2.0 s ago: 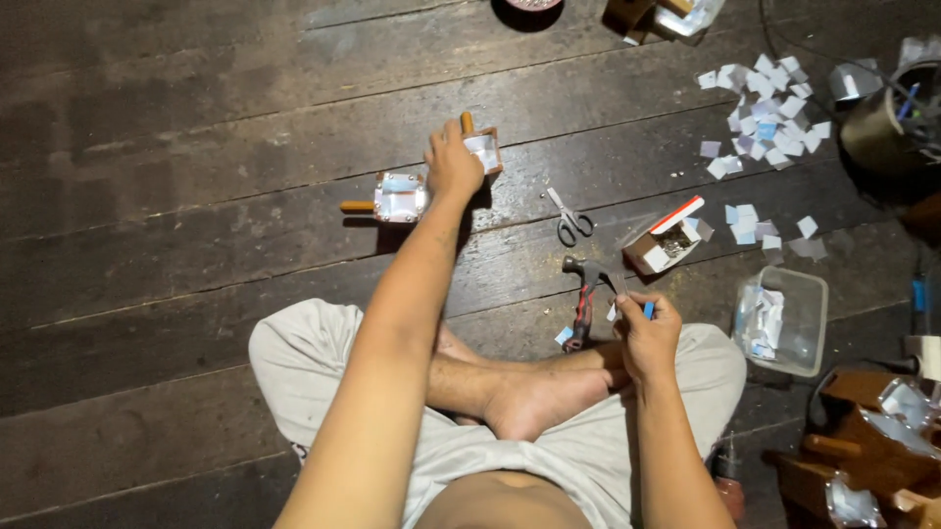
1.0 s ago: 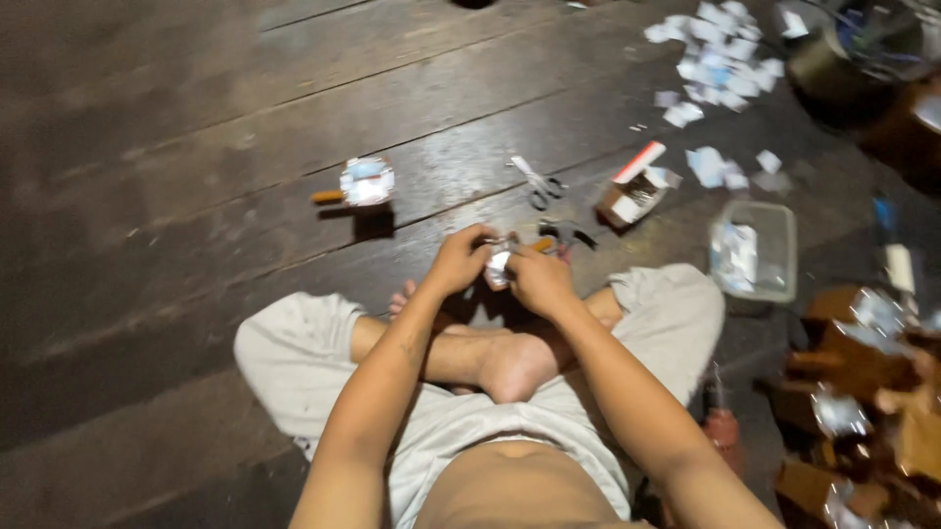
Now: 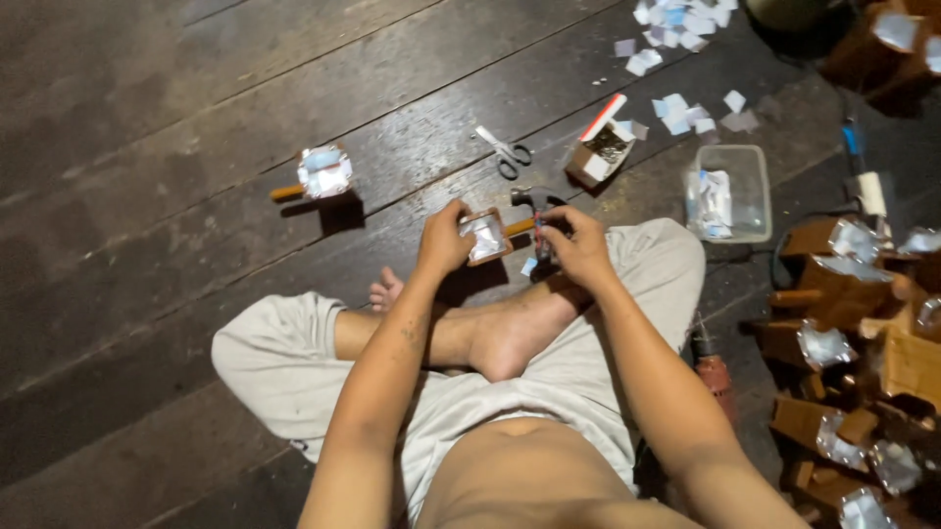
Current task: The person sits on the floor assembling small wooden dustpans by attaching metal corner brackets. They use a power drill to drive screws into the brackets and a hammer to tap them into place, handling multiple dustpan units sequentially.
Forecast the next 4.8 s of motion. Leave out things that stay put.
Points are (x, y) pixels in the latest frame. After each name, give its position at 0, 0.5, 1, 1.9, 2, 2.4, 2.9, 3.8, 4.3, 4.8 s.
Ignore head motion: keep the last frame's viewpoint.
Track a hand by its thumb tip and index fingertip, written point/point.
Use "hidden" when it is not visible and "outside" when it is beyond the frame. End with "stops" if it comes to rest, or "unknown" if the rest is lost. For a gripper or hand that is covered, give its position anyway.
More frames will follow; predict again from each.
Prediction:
left hand: (470, 236)/(469, 215) (462, 226)/(455, 188) (464, 225)/(466, 221) (464, 224)/(461, 209) (465, 224)/(461, 209) (470, 222)/(465, 211) (478, 223)/(474, 207) (482, 222)/(482, 200) (491, 214)/(491, 192) (473, 219)/(470, 205)
right hand: (544, 229)/(540, 215) (488, 218)/(475, 209) (490, 213)/(479, 195) (487, 220)/(486, 211) stops

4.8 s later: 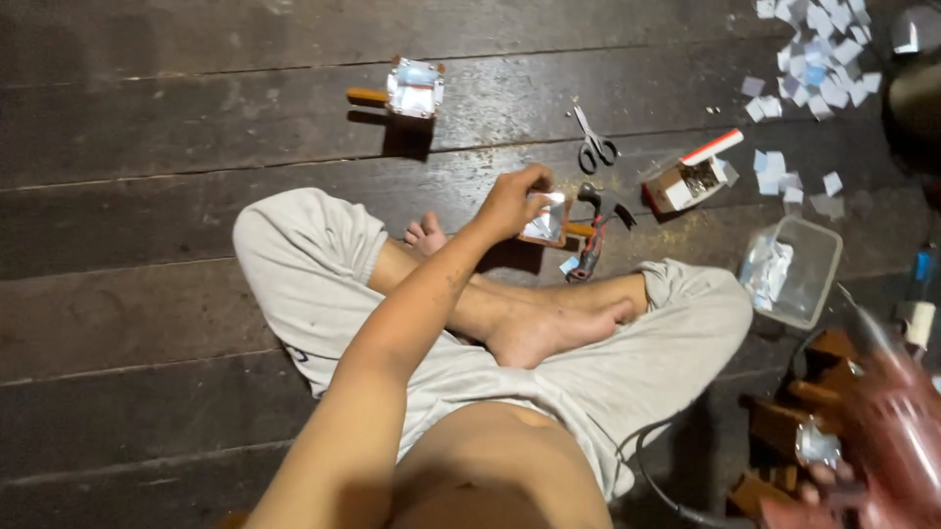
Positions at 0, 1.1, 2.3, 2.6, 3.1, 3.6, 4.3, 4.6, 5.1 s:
red power drill: hidden (661, 214) (628, 191) (625, 192) (623, 188) (639, 186) (622, 185) stops

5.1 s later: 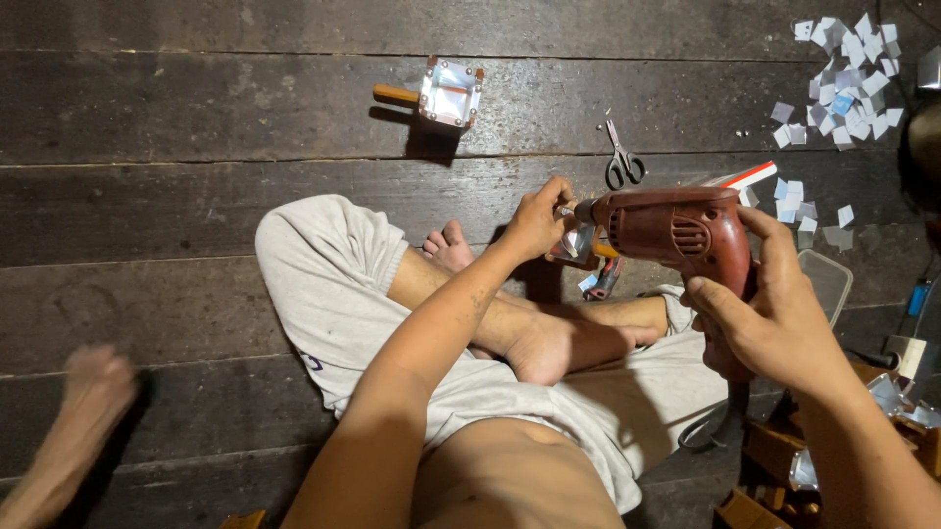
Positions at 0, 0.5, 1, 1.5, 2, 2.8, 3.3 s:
red power drill: (679, 232) (680, 232) (684, 234) (684, 235) (685, 233) (679, 233) (659, 226)

